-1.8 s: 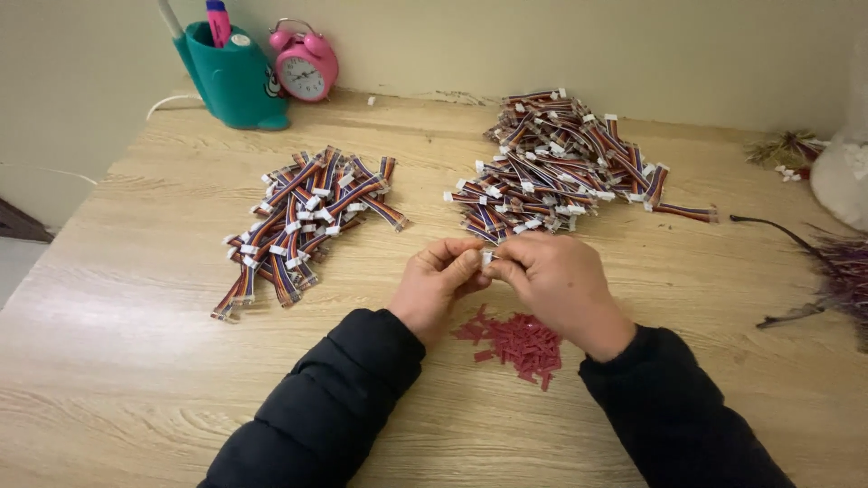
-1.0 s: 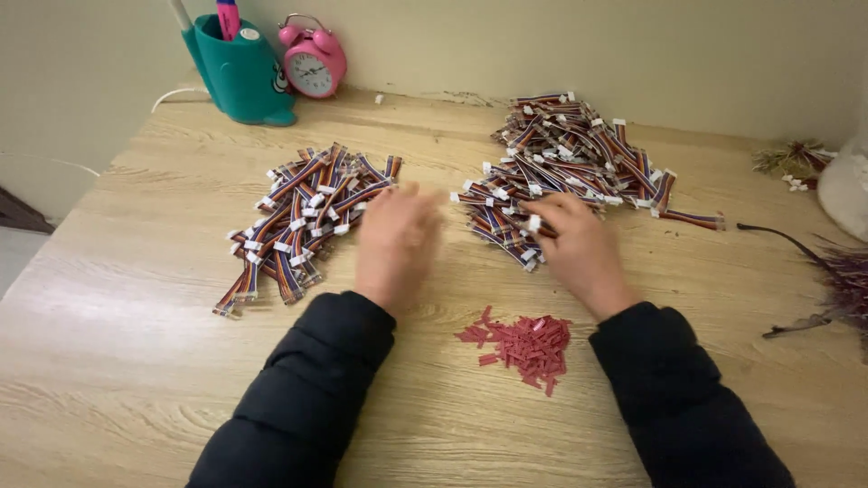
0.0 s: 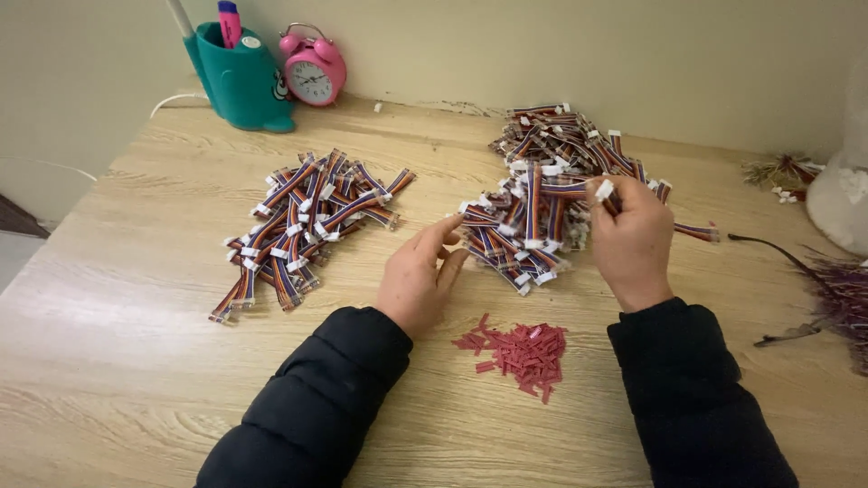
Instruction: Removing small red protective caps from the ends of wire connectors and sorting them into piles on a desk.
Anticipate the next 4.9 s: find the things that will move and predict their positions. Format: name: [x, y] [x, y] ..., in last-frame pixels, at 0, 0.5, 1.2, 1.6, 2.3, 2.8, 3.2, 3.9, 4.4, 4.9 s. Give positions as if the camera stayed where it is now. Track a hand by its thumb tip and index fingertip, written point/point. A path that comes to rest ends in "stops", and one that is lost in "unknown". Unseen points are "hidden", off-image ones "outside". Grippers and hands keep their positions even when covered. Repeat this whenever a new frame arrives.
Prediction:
multicolored ribbon cable with white connector: [610, 199] [601, 191] [517, 296] [498, 315] [519, 274] [536, 256] [520, 275] [505, 279] [519, 269] [514, 275]
multicolored ribbon cable with white connector: [559, 191] [516, 194] [485, 230] [489, 238] [490, 242] [494, 243] [486, 252] [478, 262] stops
left hand: [465, 253]/[461, 216] [462, 254]/[445, 209] [444, 231]/[449, 231] [451, 236]/[455, 234] [454, 238]/[456, 235] [459, 243]/[460, 241] [475, 256]/[471, 245] [486, 272]/[474, 239] stops
right hand: [596, 187]/[593, 185] [564, 183]/[561, 192] [497, 295]/[497, 295] [491, 316]/[490, 313] [494, 286]/[476, 271] [503, 262]/[494, 259] [503, 268]/[492, 255] [492, 283]/[478, 243] [494, 278]/[489, 255] [492, 283]/[489, 263]

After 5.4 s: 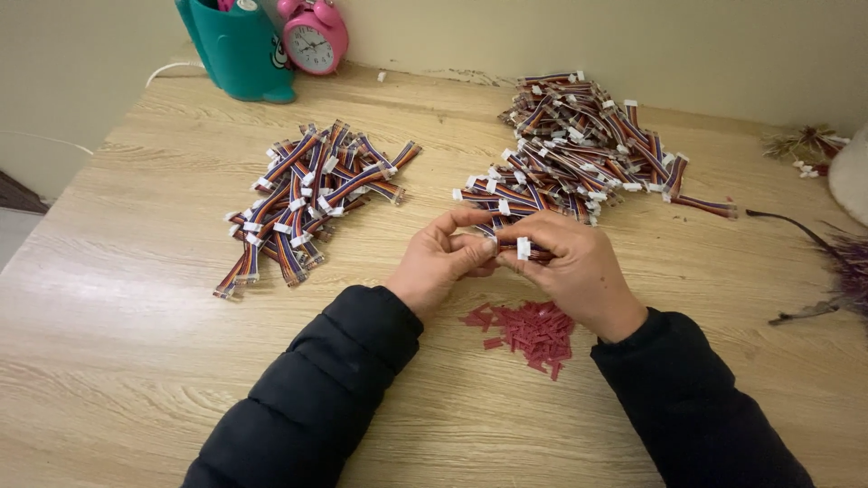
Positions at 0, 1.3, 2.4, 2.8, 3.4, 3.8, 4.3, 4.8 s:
multicolored ribbon cable with white connector: [534, 251] [543, 252] [542, 248] [562, 213] [614, 196] [513, 254] [488, 300] [487, 300]
multicolored ribbon cable with white connector: [490, 236] [501, 247] [500, 243] [339, 139] [320, 184] stops
multicolored ribbon cable with white connector: hidden hidden hidden hidden [536, 189] [496, 200] [493, 199] [496, 190]
left hand: [495, 245]/[486, 217] [491, 249]/[493, 233] [492, 239]/[496, 223] [340, 167]/[325, 153] [469, 219]/[471, 202] [498, 229]/[491, 215] [461, 218]/[468, 210] [466, 208]/[476, 193]
right hand: [502, 251]/[498, 235] [505, 244]/[506, 240] [502, 244]/[501, 236] [550, 219]/[553, 206] [577, 194]/[584, 201] [509, 260]/[489, 215] [502, 307]/[482, 299] [499, 312]/[485, 300]

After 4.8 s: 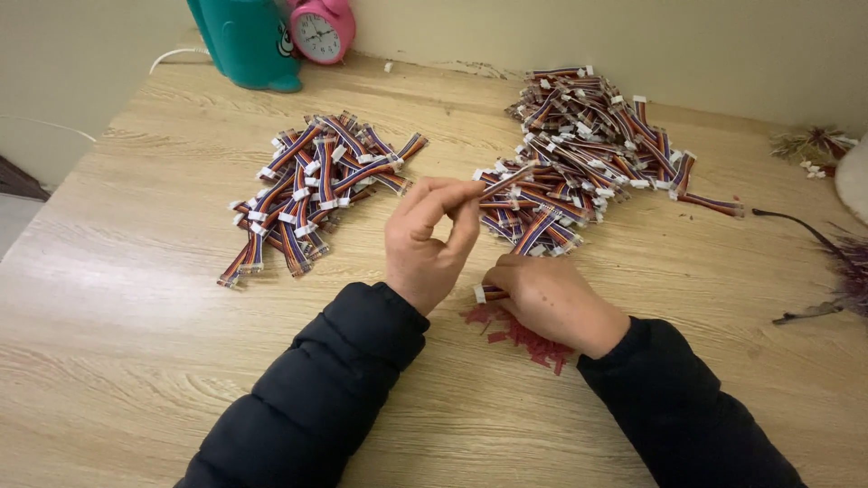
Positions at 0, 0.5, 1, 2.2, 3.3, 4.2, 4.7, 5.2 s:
multicolored ribbon cable with white connector: [492, 293] [490, 297] [498, 287] [507, 282] [547, 231] [537, 245] [534, 238] [548, 243]
multicolored ribbon cable with white connector: [506, 182] [513, 202] [507, 203] [512, 211] [500, 223] [496, 228] [498, 224] [511, 234]
left hand: [475, 199]/[486, 184] [465, 206]/[470, 190] [461, 205]/[466, 191] [467, 209]/[472, 198] [485, 222]/[487, 206] [502, 234]/[493, 206] [492, 228]/[489, 208] [503, 245]/[501, 215]
right hand: [504, 306]/[490, 293] [499, 304]/[490, 293] [497, 297]/[493, 291] [494, 294]/[495, 292] [518, 236]/[510, 215] [513, 244]/[508, 219] [503, 247]/[516, 198] [512, 245]/[521, 241]

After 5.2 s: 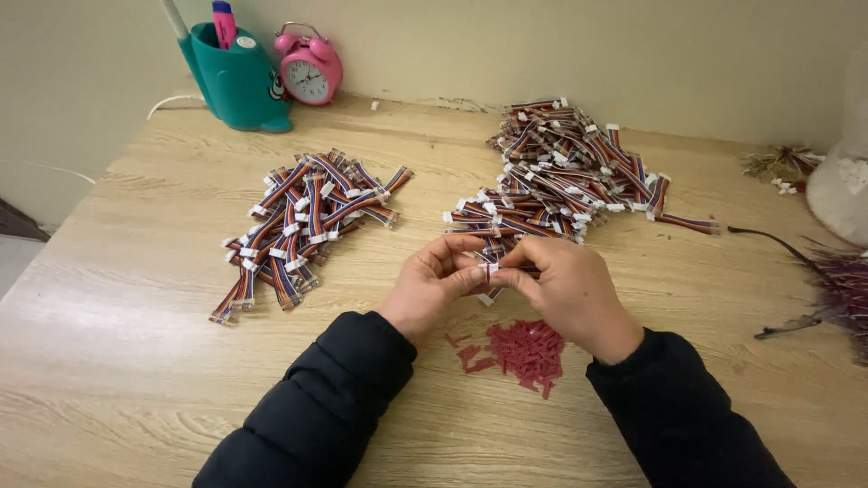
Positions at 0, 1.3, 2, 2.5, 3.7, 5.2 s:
multicolored ribbon cable with white connector: [528, 270] [509, 270] [480, 329] [470, 335] [514, 274] [501, 278]
multicolored ribbon cable with white connector: [491, 263] [367, 218] stops
multicolored ribbon cable with white connector: hidden [475, 232] [493, 234] [497, 250] [480, 260] [471, 259]
left hand: [486, 272]/[484, 244] [445, 235]/[446, 220] [450, 239]/[454, 234] [451, 240]/[460, 235] [473, 259]/[479, 246] [479, 269]/[471, 255]
right hand: [493, 273]/[502, 269] [517, 278]/[501, 263] [495, 335]/[476, 327] [485, 338]/[480, 331] [499, 267]/[488, 260] [490, 281]/[473, 234]

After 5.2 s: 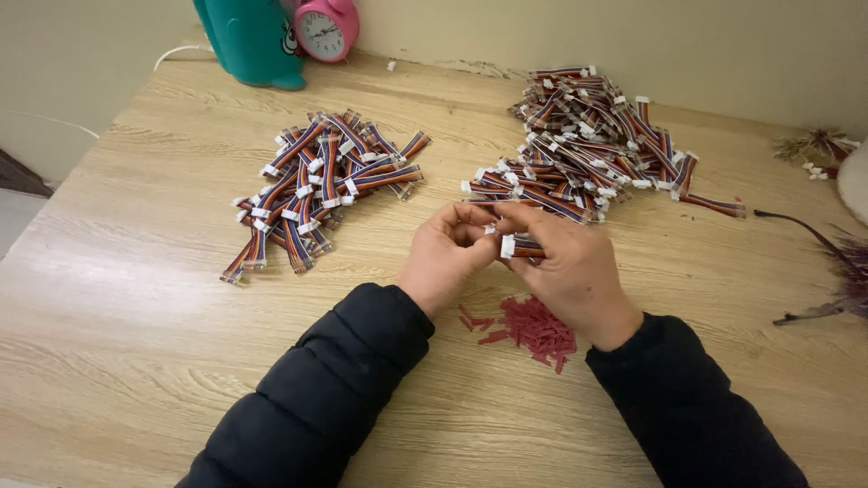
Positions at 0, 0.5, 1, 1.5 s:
multicolored ribbon cable with white connector: [522, 248] [536, 236] [532, 239] [530, 244]
right hand: [510, 250]/[496, 200] [505, 236]/[503, 218] [510, 237]/[504, 217] [503, 249]/[501, 225]

